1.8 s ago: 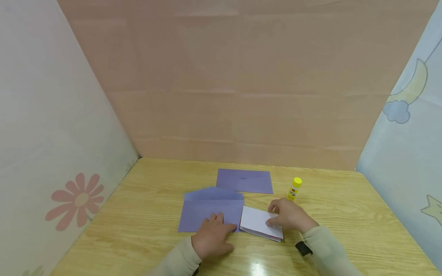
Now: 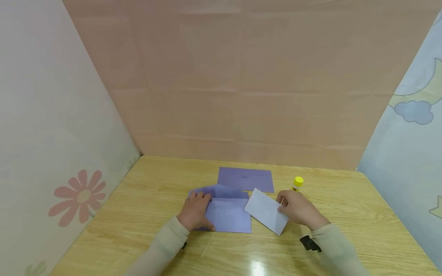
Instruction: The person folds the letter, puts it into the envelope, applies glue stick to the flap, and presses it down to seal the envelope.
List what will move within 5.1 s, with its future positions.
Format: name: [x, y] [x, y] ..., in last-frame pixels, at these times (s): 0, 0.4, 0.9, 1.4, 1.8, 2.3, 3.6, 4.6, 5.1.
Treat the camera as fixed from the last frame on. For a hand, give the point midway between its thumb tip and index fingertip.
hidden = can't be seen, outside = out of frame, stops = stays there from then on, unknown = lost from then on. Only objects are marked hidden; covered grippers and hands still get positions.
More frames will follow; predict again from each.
purple envelope: [220, 213] [224, 214] [233, 217] [237, 220] [238, 219] [238, 220] [235, 192] [238, 193] [239, 193]
folded white letter: [267, 212] [256, 181] [244, 185] [241, 191] [240, 197] [237, 199] [249, 181] hidden hidden
left hand: [215, 219] [219, 219] [227, 221] [230, 222] [231, 223] [231, 223] [225, 204] stops
right hand: [283, 210] [272, 194] [259, 193] [256, 194] [255, 197] [251, 203] [261, 193] [253, 197] [255, 197]

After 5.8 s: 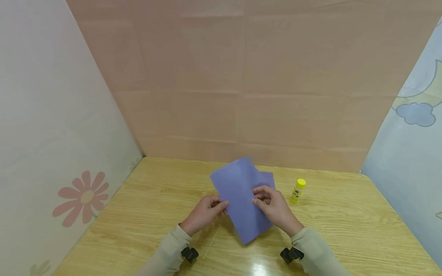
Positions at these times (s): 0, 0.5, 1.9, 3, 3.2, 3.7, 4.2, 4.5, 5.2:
purple envelope: [242, 200] [246, 215] [248, 214] stops
yellow glue stick: [298, 192] [298, 192] [298, 192] [298, 191] [297, 191] [283, 191] [252, 205] [244, 210] [241, 212]
yellow glue stick cap: [301, 183] [301, 183] [301, 183] [300, 183] [300, 183] [284, 178] [246, 193] [236, 197] [234, 198]
left hand: [230, 210] [218, 204] [226, 230] [223, 221] [223, 221] [234, 216] [245, 199] [245, 201] [243, 204]
right hand: [256, 199] [257, 207] [260, 211] [303, 191] [301, 192] [284, 190] [249, 206] [241, 214] [241, 219]

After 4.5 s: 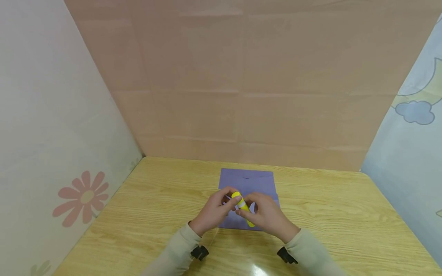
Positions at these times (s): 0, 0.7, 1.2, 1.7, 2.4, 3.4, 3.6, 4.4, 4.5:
yellow glue stick: [244, 209] [241, 211] [242, 212] [242, 211] [241, 210] [248, 205] [249, 201] [227, 192] [224, 193]
yellow glue stick cap: [236, 196] [235, 197] [234, 198] [234, 198] [232, 196] [202, 200] [201, 200] [200, 204] [200, 204]
left hand: [245, 200] [243, 203] [243, 203] [243, 201] [240, 200] [206, 203] [204, 204] [230, 234] [229, 234]
right hand: [241, 213] [241, 218] [243, 219] [243, 219] [244, 217] [248, 209] [250, 204] [228, 197] [225, 198]

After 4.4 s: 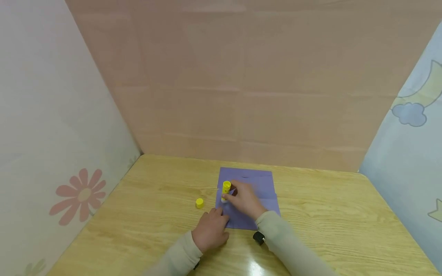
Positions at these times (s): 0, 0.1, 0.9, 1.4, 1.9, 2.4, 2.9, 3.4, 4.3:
yellow glue stick: [226, 192] [223, 192] [229, 195] [242, 197] [255, 198] [265, 199] [274, 197] [264, 196] [252, 198]
right hand: [227, 197] [224, 198] [230, 201] [243, 203] [257, 201] [267, 201] [277, 201] [266, 199] [254, 204]

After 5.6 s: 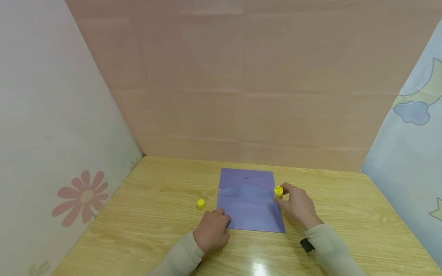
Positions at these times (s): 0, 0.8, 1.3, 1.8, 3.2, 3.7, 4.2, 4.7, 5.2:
yellow glue stick: [278, 195] [274, 189] [269, 190] [263, 193] [246, 203] [246, 205] [245, 207] [247, 209] [274, 194]
yellow glue stick cap: [201, 204] [202, 204] [202, 204] [221, 199] [237, 193] [237, 195] [237, 195] [240, 197] [273, 184]
left hand: [228, 233] [222, 211] [205, 209] [224, 202] [242, 197] [243, 198] [243, 199] [245, 200] [231, 205]
right hand: [281, 198] [280, 197] [272, 189] [264, 196] [246, 208] [246, 211] [246, 212] [249, 212] [278, 197]

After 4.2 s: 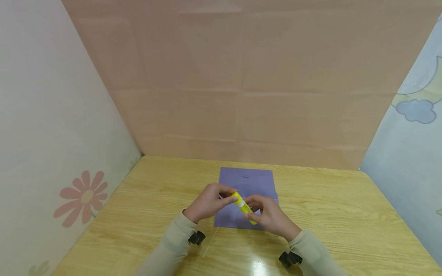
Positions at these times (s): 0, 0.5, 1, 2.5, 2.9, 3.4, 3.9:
yellow glue stick: [244, 208] [247, 209] [274, 195] [297, 188] stops
yellow glue stick cap: [236, 196] [239, 198] [273, 184] [300, 180] stops
left hand: [242, 200] [245, 201] [230, 206] [230, 213] [229, 215] [242, 219] [232, 216]
right hand: [245, 213] [248, 212] [278, 197] [303, 205] [280, 210] [257, 216] [271, 214]

